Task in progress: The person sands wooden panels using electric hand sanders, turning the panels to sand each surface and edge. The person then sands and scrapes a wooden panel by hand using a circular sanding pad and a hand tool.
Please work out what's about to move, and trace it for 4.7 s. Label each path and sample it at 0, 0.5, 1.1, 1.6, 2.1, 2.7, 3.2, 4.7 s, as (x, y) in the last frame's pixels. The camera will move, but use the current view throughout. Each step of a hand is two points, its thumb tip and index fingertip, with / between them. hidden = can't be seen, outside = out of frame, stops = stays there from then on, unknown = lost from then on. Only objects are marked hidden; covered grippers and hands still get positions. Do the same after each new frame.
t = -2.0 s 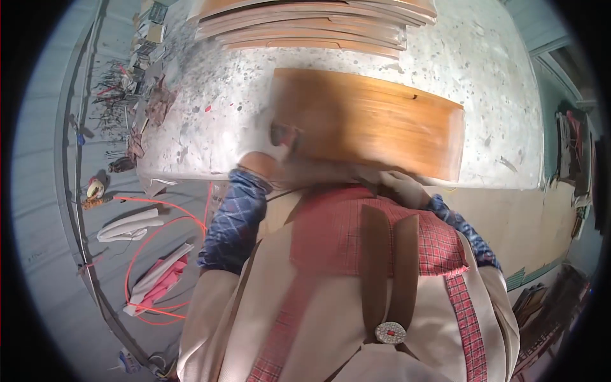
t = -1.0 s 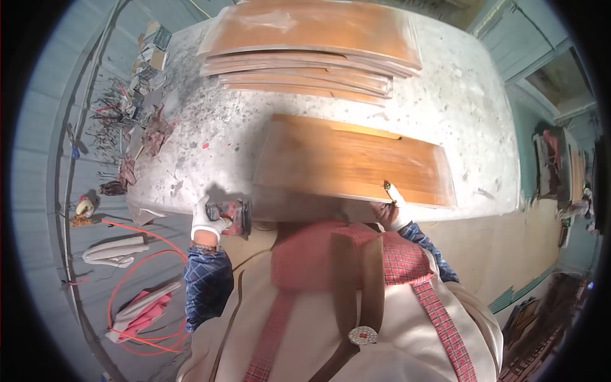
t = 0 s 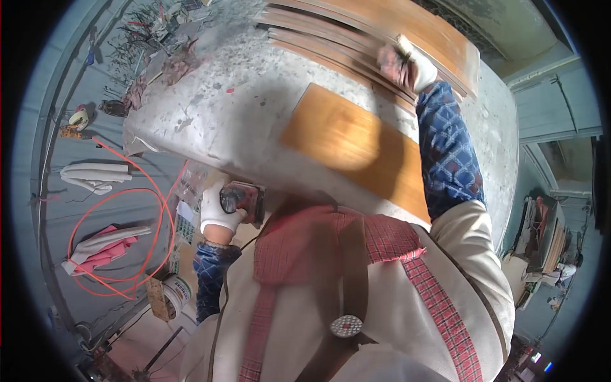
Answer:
large orange wooden panel: (396, 24) (348, 5) stops
narrow notched wooden panel: (361, 148) (357, 147) (356, 162) (363, 152) (362, 155) (362, 161) stops
small red electric sander: (242, 201) (249, 190) (249, 199) (237, 183) (272, 145) (262, 161) (293, 104) (330, 147)
left hand: (240, 212)/(222, 181) (246, 200)/(229, 168) (248, 209)/(229, 179) (234, 192)/(212, 164) (265, 147)/(261, 115) (257, 167)/(257, 138) (288, 106)/(287, 81) (327, 156)/(332, 117)
right hand: (402, 43)/(390, 46) (389, 146)/(395, 129) (381, 173)/(381, 156) (370, 196)/(371, 181) (384, 165)/(397, 147) (382, 166)/(394, 148) (381, 164)/(393, 146) (364, 161)/(377, 145)

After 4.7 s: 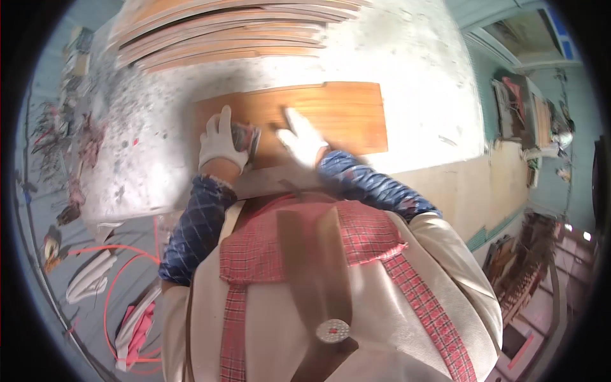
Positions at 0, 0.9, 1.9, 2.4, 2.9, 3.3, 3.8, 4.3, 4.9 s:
small red electric sander: (241, 139) (348, 134) (391, 95) (384, 136) (385, 143) (388, 104) (395, 170) (377, 111) (383, 147)
left hand: (243, 149)/(226, 110) (274, 119)/(266, 101) stops
right hand: (282, 133)/(291, 108) (344, 143)/(357, 100) (400, 105)/(399, 76) (390, 144)/(392, 115) (386, 154)/(386, 125) (394, 108)/(396, 85) (401, 180)/(404, 153) (380, 119)/(382, 90) (385, 159)/(384, 133)

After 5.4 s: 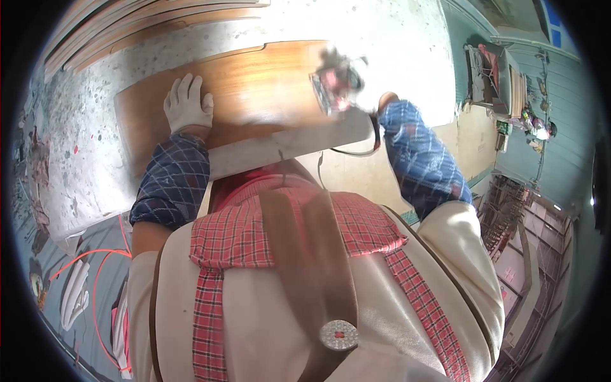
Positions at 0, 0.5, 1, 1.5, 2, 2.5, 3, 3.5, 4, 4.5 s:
small red electric sander: (334, 86) (340, 127) (182, 129) (128, 154) (134, 173) (190, 249) (229, 240) (261, 264) (249, 227) (192, 169)
left hand: (207, 95)/(198, 77) (275, 134)/(275, 122) (202, 148)/(172, 118) (120, 153)/(98, 131) (136, 185)/(113, 166) (192, 249)/(182, 250) (243, 233)/(227, 235) (260, 261)/(252, 267) (250, 228)/(237, 234) (192, 163)/(181, 171)
right hand: (342, 98)/(345, 63) (339, 146)/(355, 112) (179, 145)/(181, 118) (249, 91)/(252, 62) (249, 93)/(251, 64) (244, 85)/(246, 59) (247, 64)/(250, 41) (226, 97)/(218, 91) (232, 105)/(220, 80) (242, 110)/(227, 86)

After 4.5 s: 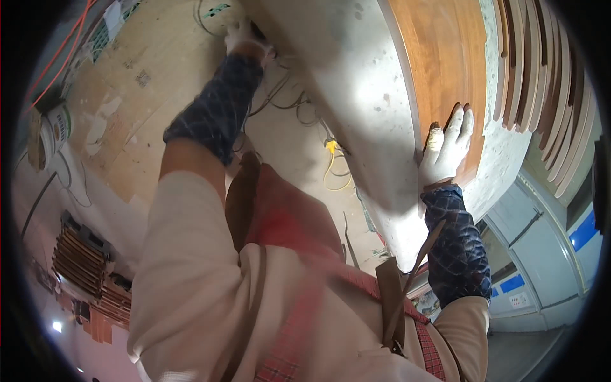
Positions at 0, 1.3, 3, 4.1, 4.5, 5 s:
large grey and teal electric sander: hidden (283, 107) (478, 211) (482, 43) (466, 45) (462, 38)
left hand: (272, 36)/(251, 22) (262, 147)/(258, 142) (442, 235)/(463, 196) (487, 8)/(493, 11) (451, 1)/outside outside
right hand: (434, 126)/(459, 106) (436, 126)/(458, 107) (510, 174)/(503, 149) (506, 74)/(490, 65) (501, 84)/(487, 75) (489, 75)/(480, 64)

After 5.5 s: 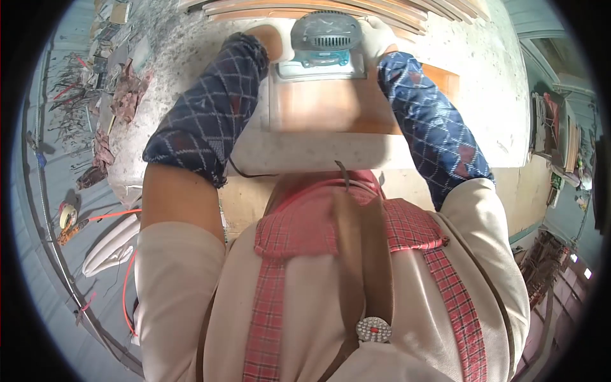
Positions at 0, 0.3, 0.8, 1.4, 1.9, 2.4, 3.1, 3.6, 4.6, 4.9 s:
large grey and teal electric sander: (325, 43) (323, 90) (428, 76) (415, 76) (376, 94) (465, 83) (457, 84) (368, 114) (442, 117) (406, 113)
left hand: (292, 54)/(285, 41) (297, 93)/(302, 75) (398, 62)/(398, 55) (393, 65)/(401, 57) (352, 100)/(351, 80) (447, 79)/(442, 68) (434, 79)/(432, 67) (344, 113)/(345, 98) (419, 104)/(425, 92) (383, 108)/(384, 96)
right hand: (357, 26)/(353, 32) (361, 66)/(354, 63) (455, 72)/(449, 72) (444, 69)/(433, 67) (408, 67)/(398, 66) (479, 70)/(472, 67) (476, 76)/(470, 72) (407, 97)/(402, 91) (471, 112)/(466, 108) (436, 99)/(430, 95)

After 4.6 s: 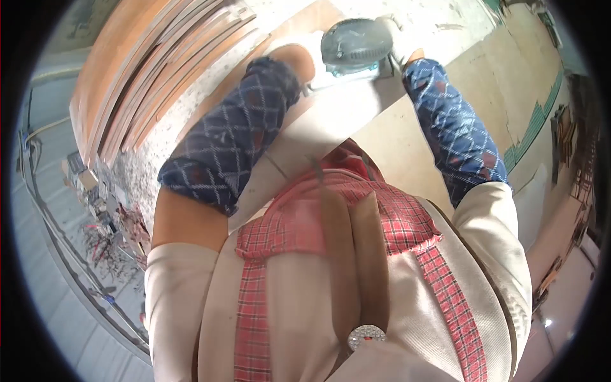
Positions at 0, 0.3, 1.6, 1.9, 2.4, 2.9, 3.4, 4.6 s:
large grey and teal electric sander: (355, 50) (307, 86) (298, 31) (235, 85) (237, 89) (301, 17) (236, 74) (329, 61)
left hand: (319, 62)/(318, 45) (277, 108)/(274, 94) (265, 50)/(267, 37) (218, 104)/(218, 86) (221, 111)/(220, 85) (264, 36)/(269, 16) (219, 102)/(219, 86) (302, 81)/(294, 73)
right hand: (379, 17)/(373, 17) (323, 46)/(319, 45) outside (256, 40)/(257, 39) (252, 43)/(250, 45) outside (254, 26)/(258, 29) (345, 27)/(342, 26)

